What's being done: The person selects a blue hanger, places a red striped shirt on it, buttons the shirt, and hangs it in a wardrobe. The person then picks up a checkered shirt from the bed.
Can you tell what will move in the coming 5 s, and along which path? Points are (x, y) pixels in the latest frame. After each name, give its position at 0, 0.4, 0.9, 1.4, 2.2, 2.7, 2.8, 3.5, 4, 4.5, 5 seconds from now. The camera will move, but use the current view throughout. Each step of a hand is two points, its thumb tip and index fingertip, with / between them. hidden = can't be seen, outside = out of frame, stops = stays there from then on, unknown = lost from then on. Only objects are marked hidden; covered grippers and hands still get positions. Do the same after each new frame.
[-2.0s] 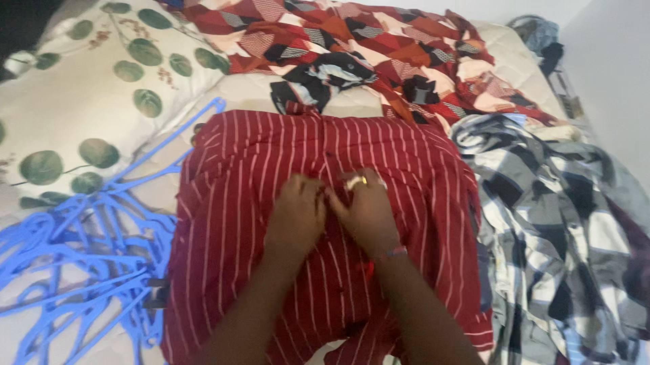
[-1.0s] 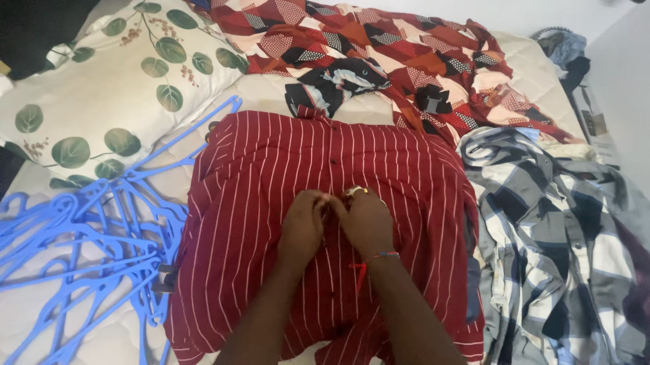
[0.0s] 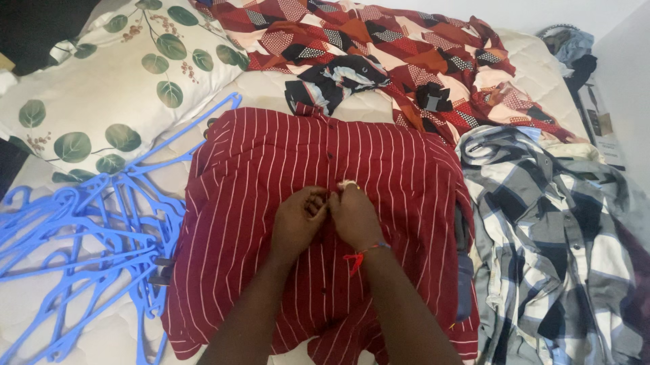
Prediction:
red striped shirt: (325, 233) (326, 232) (325, 230) (323, 232) (324, 229) (325, 232) (325, 231) (321, 227) (320, 215) (321, 215) (321, 222)
left hand: (327, 206)/(325, 192) (324, 199)/(327, 192) (323, 197)/(324, 192) (321, 201)/(319, 193) (320, 208)/(311, 195) (316, 203)/(319, 192) (320, 201)/(323, 191) (312, 214)/(308, 188) (308, 165)/(307, 146) (324, 201)/(340, 193) (342, 226)/(339, 220)
right hand: (333, 193)/(341, 189) (332, 194)/(339, 193) (335, 201)/(333, 191) (326, 207)/(331, 203) (328, 209)/(333, 201) (327, 208)/(330, 202) (328, 207)/(332, 204) (343, 215)/(356, 191) (339, 167)/(348, 152) (414, 205)/(439, 188) (471, 254)/(473, 250)

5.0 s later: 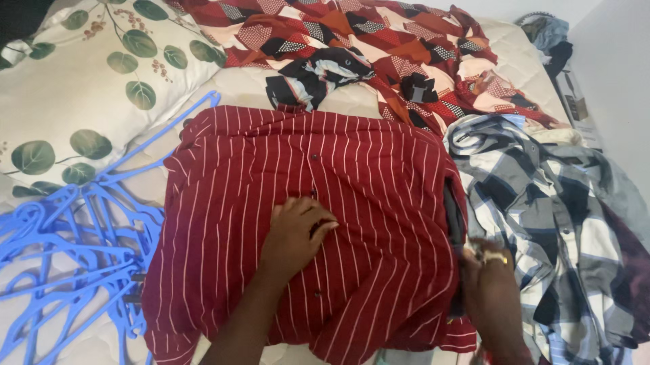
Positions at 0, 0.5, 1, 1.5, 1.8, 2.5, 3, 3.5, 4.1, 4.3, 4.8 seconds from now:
left hand: (334, 229)/(332, 222) (325, 217)/(325, 211) (270, 192)/(286, 200) (313, 208)/(302, 182) (311, 206)/(310, 193) (316, 215)/(316, 201) (312, 216)/(311, 212) (311, 211)/(314, 205) (313, 211)/(315, 205) (311, 209)/(312, 199) (311, 211)/(303, 199)
right hand: (466, 253)/(468, 248) (466, 300)/(478, 298) (326, 239)/(330, 237) (326, 206)/(332, 202) (323, 202)/(329, 198) (324, 206)/(327, 207) (332, 214)/(321, 204) (322, 215)/(321, 206) stops

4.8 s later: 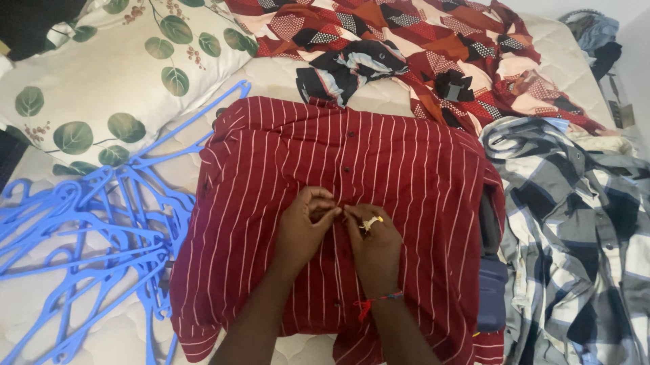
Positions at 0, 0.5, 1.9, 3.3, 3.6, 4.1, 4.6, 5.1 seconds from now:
red striped shirt: (340, 220) (342, 219) (340, 221) (337, 215) (339, 211) stops
left hand: (336, 210)/(329, 196) (338, 212)/(324, 197) (336, 216)/(332, 204) (304, 214)/(295, 178) (312, 183)/(305, 152) (314, 176)/(319, 152) (343, 187)/(341, 176) (343, 187)/(342, 174)
right hand: (346, 216)/(347, 205) (348, 213)/(350, 211) (347, 215)/(343, 205) (378, 203)/(398, 177) (389, 162)/(403, 145) (340, 186)/(359, 170) (352, 191)/(367, 175) (364, 180)/(370, 177)

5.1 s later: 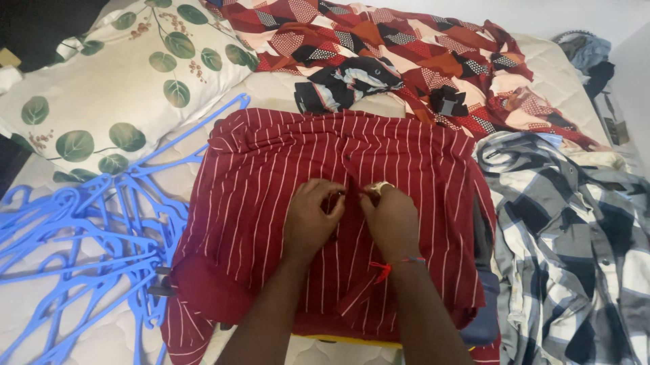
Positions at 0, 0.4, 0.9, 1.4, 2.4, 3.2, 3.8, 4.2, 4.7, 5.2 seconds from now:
red striped shirt: (337, 221) (340, 220) (338, 221) (336, 219) (338, 222) (343, 202) (336, 202) (337, 203) stops
left hand: (343, 201)/(342, 188) (343, 198)/(337, 181) (340, 197)/(340, 184) (337, 193)/(340, 184) (344, 197)/(345, 196) (308, 199)/(311, 171) (301, 184)/(304, 160) (340, 204)/(339, 191) (342, 202)/(339, 183) (343, 197)/(343, 188)
right hand: (363, 194)/(370, 190) (350, 191)/(354, 190) (357, 199)/(348, 194) (346, 199)/(344, 195) (354, 197)/(353, 193) (406, 179)/(424, 159) (335, 201)/(349, 188) (357, 195)/(363, 187) (350, 195)/(355, 193) (374, 195)/(357, 191)

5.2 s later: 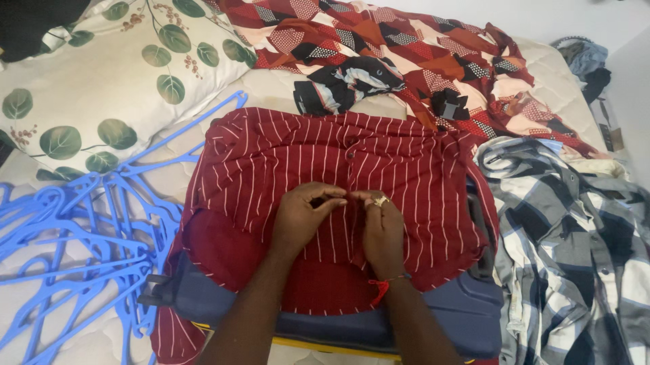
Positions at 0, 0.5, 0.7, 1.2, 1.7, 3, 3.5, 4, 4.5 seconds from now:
red striped shirt: (340, 205) (340, 206) (340, 205) (338, 203) (339, 204) (335, 204) (334, 216) (330, 245) (331, 238)
left hand: (343, 201)/(342, 191) (342, 201)/(341, 189) (346, 209)/(345, 196) (342, 203)/(340, 195) (338, 202)/(341, 189) (335, 196)/(341, 189) (336, 221)/(333, 198) (321, 291)/(312, 261) (332, 191)/(321, 154)
right hand: (374, 199)/(356, 195) (356, 197)/(353, 195) (357, 196)/(353, 196) (367, 199)/(349, 192) (347, 206)/(349, 197) (351, 198)/(352, 198) (347, 226)/(350, 211) (340, 293)/(348, 266) (348, 193)/(357, 163)

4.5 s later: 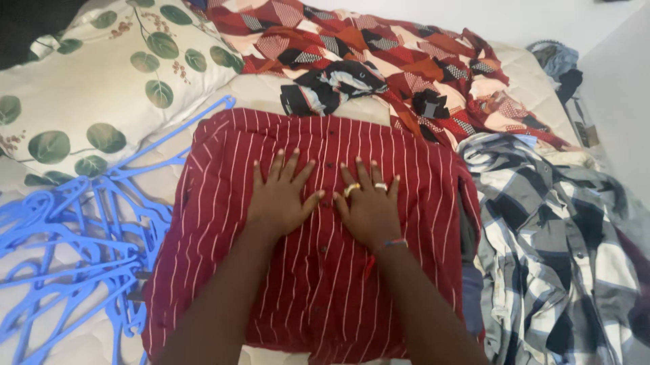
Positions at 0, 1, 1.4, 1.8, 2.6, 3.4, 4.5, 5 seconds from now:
red striped shirt: (321, 238) (320, 253) (317, 253) (317, 267) (316, 265) (316, 263) (314, 253) (249, 155)
blue plastic hanger: hidden (324, 125) (317, 126) (318, 171) (323, 169) (327, 170) (326, 138) hidden
left hand: (320, 194)/(309, 160) (329, 190)/(315, 150) (328, 206)/(312, 173) (327, 280)/(305, 236) (298, 233)/(284, 209) (298, 190)/(298, 168) (272, 176)/(274, 135) unknown
right hand: (335, 195)/(343, 167) (326, 195)/(339, 162) (323, 209)/(332, 176) (322, 283)/(332, 243) (349, 245)/(354, 227) (354, 200)/(362, 197) (361, 169)/(377, 164) outside

